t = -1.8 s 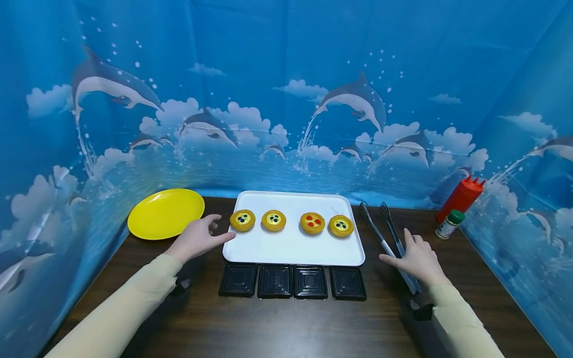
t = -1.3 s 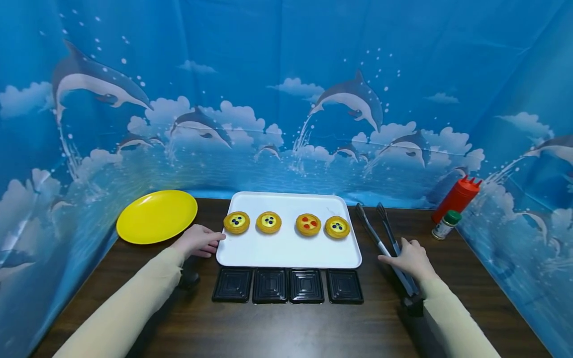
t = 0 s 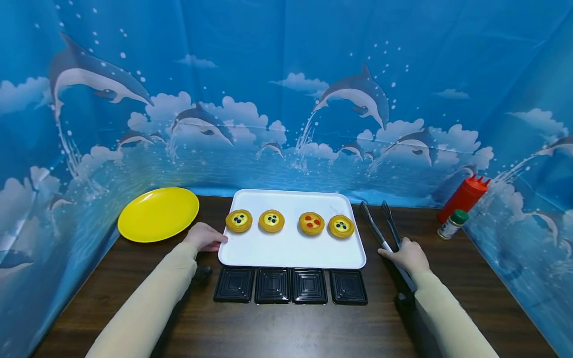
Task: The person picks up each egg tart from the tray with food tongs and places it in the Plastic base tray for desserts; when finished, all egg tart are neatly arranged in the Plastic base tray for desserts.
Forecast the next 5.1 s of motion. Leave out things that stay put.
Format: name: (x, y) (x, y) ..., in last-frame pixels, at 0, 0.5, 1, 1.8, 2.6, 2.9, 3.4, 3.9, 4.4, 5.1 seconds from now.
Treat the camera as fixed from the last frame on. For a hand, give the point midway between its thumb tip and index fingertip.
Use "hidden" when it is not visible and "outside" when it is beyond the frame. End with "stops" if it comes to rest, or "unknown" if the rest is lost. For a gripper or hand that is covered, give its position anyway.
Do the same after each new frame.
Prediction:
metal food tongs: (389, 242) (391, 241) (402, 236) (419, 243) (398, 253) (395, 253) (386, 250) (380, 247) (380, 248) (397, 259)
right hand: (386, 251) (390, 249) (400, 246) (419, 251) (397, 260) (393, 259) (385, 256) (378, 252) (379, 253) (397, 265)

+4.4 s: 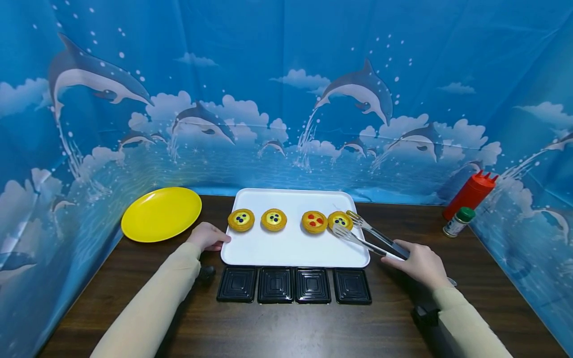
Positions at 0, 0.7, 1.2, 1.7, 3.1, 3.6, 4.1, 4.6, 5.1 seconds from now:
metal food tongs: (384, 247) (401, 257) (408, 278) (415, 304) (416, 314) stops
blueberry egg tart: (340, 223) (350, 232) (351, 248) (354, 270) (355, 283) stops
right hand: (383, 252) (402, 264) (410, 283) (416, 308) (416, 318) stops

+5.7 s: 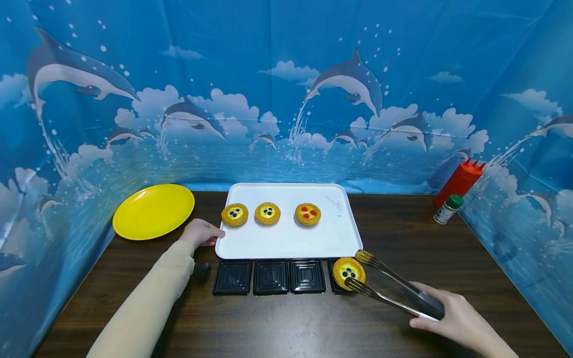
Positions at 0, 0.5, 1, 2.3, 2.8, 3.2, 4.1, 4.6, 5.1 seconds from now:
metal food tongs: (409, 297) (409, 288) (394, 261) (354, 228) (348, 226) (345, 225) (357, 233) (360, 248) (363, 263)
strawberry egg tart: (308, 214) (308, 214) (308, 214) (308, 214) (308, 214) (307, 214) (313, 218) (310, 232) (309, 246)
right hand: (405, 299) (405, 292) (390, 264) (356, 234) (349, 231) (347, 230) (358, 239) (360, 253) (362, 267)

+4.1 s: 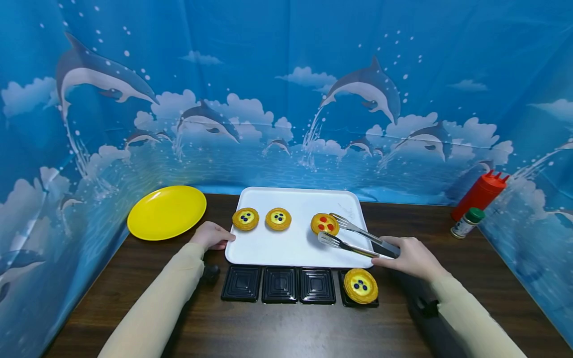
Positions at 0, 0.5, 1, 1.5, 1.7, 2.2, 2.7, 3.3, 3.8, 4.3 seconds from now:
metal food tongs: (370, 244) (373, 260) (376, 275) (373, 286) (373, 290) (373, 295) (374, 296) (379, 296) (382, 294) (384, 281)
strawberry egg tart: (325, 226) (321, 240) (320, 255) (317, 268) (317, 271) (317, 281) stops
right hand: (371, 250) (372, 265) (375, 280) (371, 291) (372, 293) (374, 299) (373, 299) (378, 300) (381, 298) (380, 284)

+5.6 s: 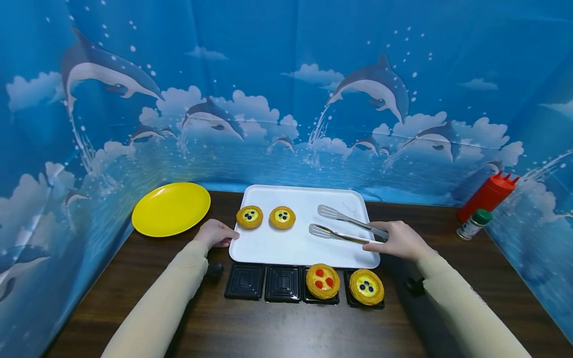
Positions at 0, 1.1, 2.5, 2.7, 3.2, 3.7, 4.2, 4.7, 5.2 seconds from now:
metal food tongs: (361, 231) (335, 226) (324, 223) (325, 222) (331, 224) (340, 239) (344, 256) (346, 272) (345, 282)
blueberry egg tart: (282, 218) (282, 218) (279, 217) (280, 214) (283, 213) (287, 226) (288, 242) (287, 259) (285, 270)
right hand: (360, 236) (334, 229) (321, 226) (322, 225) (330, 229) (339, 243) (343, 260) (344, 275) (343, 285)

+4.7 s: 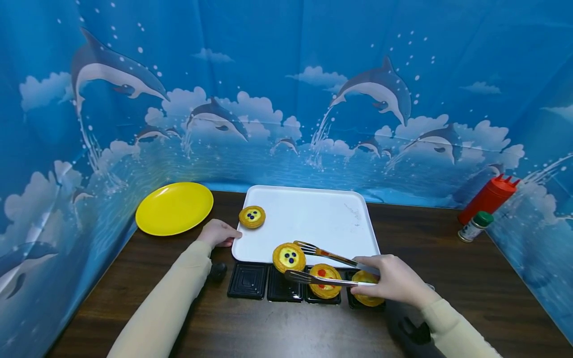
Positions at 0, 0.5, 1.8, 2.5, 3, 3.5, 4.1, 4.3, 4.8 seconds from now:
metal food tongs: (348, 272) (347, 282) (346, 285) (348, 284) (351, 276) (348, 259) (343, 234) (338, 229) (325, 218)
blueberry egg tart: (289, 259) (288, 270) (287, 277) stops
right hand: (346, 275) (345, 285) (344, 288) (345, 286) (349, 278) (346, 261) (339, 238) (336, 233) (324, 222)

